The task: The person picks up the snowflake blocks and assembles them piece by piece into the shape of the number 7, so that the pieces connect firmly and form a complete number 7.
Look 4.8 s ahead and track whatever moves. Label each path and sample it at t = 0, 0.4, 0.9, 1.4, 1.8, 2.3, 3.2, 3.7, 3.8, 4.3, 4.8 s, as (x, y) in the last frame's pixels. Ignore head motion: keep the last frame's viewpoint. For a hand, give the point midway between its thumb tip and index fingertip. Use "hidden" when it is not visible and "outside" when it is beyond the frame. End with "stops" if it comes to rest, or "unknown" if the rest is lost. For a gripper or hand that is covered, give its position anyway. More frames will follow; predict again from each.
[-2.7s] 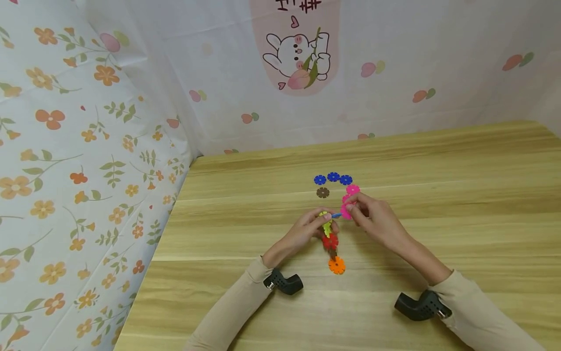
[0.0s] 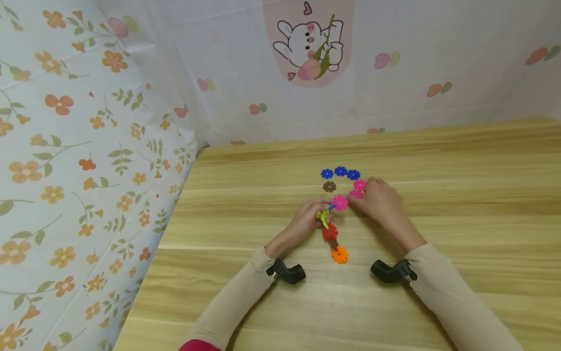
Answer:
left hand: (336, 206) (337, 206) (338, 209) (341, 210) (341, 209) (344, 204) (347, 199) (346, 201) (344, 206) stops

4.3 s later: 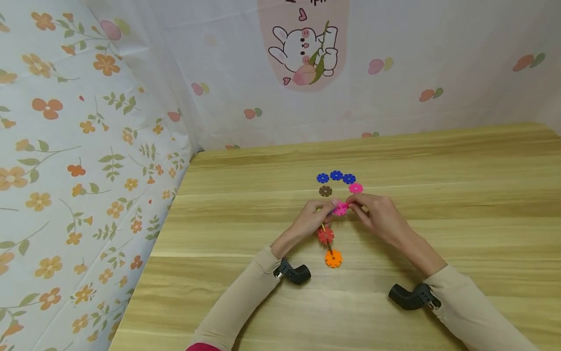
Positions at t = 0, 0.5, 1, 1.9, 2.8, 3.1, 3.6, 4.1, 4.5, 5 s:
pink snowflake block: (356, 188) (356, 188) (356, 188) (357, 187) (367, 201) (364, 202) (361, 204) (359, 205) (359, 206) (355, 200)
right hand: (352, 206) (368, 198) (368, 190) (363, 189) (375, 203) (371, 203) (366, 204) (364, 204) (361, 204) (371, 193)

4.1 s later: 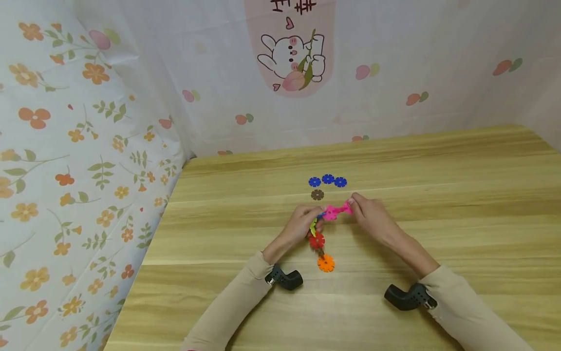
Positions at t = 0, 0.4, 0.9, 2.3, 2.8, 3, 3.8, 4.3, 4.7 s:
multicolored snowflake block chain: (316, 239) (315, 241) (313, 241) (305, 241) (305, 242) (305, 242) (305, 244) stops
pink snowflake block: (330, 213) (331, 215) (326, 212) (312, 212) (312, 211) (313, 212) (317, 217) stops
pink snowflake block: (340, 209) (340, 212) (334, 207) (319, 205) (319, 206) (321, 205) (326, 212) (328, 214) (328, 216)
pink snowflake block: (348, 207) (348, 209) (344, 202) (327, 198) (327, 199) (329, 199) (336, 206) (338, 209) (338, 213)
brown snowflake block: (317, 195) (317, 195) (317, 195) (317, 195) (317, 195) (319, 196) (352, 200) (352, 206) (349, 209)
left hand: (327, 217) (329, 217) (324, 218) (311, 215) (311, 214) (312, 215) (316, 218) stops
right hand: (354, 206) (351, 206) (360, 195) (323, 194) (322, 195) (324, 196) (357, 203) (360, 207) (357, 211)

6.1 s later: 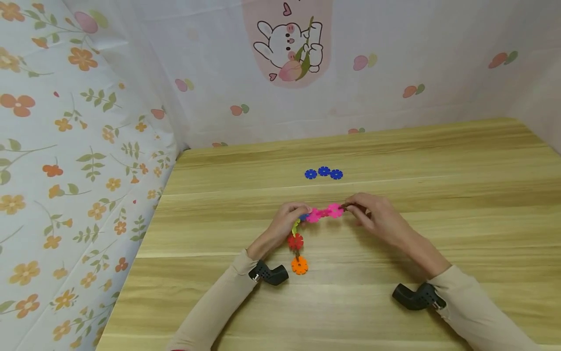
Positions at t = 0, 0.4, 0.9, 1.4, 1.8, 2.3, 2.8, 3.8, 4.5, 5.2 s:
multicolored snowflake block chain: (296, 240) (292, 238) (290, 242) (292, 243) (297, 249) (297, 251) (298, 251) (298, 254) (297, 242) (293, 248)
pink snowflake block: (335, 211) (333, 212) (328, 211) (328, 208) (334, 213) (335, 214) (336, 215) (333, 216) (330, 210) (320, 211)
brown snowflake block: (345, 206) (344, 208) (339, 212) (339, 204) (345, 210) (346, 210) (346, 211) (341, 210) (341, 207) (332, 206)
blue snowflake block: (377, 217) (377, 217) (377, 217) (377, 217) (380, 214) (367, 207) (359, 207) (350, 206) (351, 204) (343, 203)
left hand: (314, 214) (316, 205) (335, 214) (334, 210) (340, 215) (345, 213) (344, 214) (343, 212) (334, 196) (337, 210)
right hand: (350, 209) (352, 212) (347, 214) (379, 211) (383, 216) (371, 205) (364, 204) (356, 202) (358, 198) (367, 187)

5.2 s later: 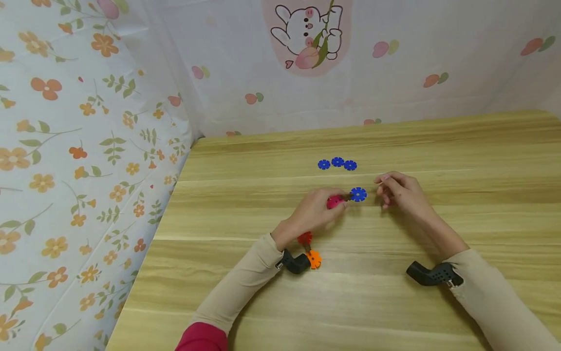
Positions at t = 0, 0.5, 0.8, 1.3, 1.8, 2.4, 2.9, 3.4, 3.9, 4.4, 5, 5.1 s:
blue snowflake block: (351, 165) (351, 165) (351, 165) (355, 165) (356, 166) (367, 175) (376, 182) (376, 192) (372, 195) (369, 196) stops
right hand: (383, 180) (368, 170) (356, 163) (361, 166) (364, 167) (375, 176) (383, 184) (383, 192) (378, 195) (375, 197) stops

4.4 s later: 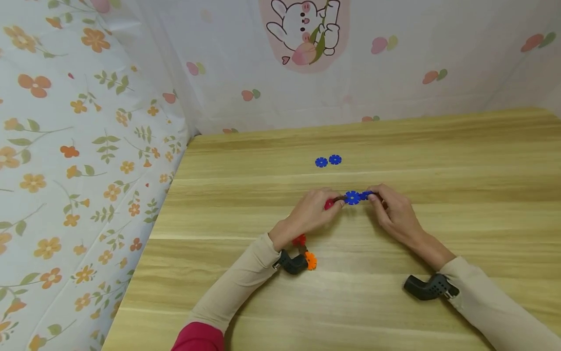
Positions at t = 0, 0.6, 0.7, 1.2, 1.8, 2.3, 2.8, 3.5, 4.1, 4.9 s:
multicolored snowflake block chain: (300, 240) (300, 240) (300, 241) (300, 241) (301, 243) (300, 242) (298, 243) (299, 244) (301, 249) (305, 255)
blue snowflake block: (352, 197) (352, 197) (352, 198) (352, 200) (352, 199) (352, 198) (348, 197) (349, 197) (339, 195) (334, 189)
blue snowflake block: (366, 195) (364, 195) (364, 195) (363, 197) (365, 196) (364, 194) (362, 193) (361, 194) (351, 190) (343, 184)
blue snowflake block: (335, 159) (335, 159) (335, 159) (335, 159) (335, 159) (335, 159) (335, 159) (338, 158) (349, 167) (360, 178)
left hand: (349, 204) (350, 204) (349, 205) (349, 206) (349, 204) (349, 203) (346, 202) (345, 202) (341, 197) (347, 192)
right hand: (372, 195) (371, 196) (371, 196) (369, 198) (378, 191) (370, 173) (338, 161) (340, 157) (355, 166) (366, 180)

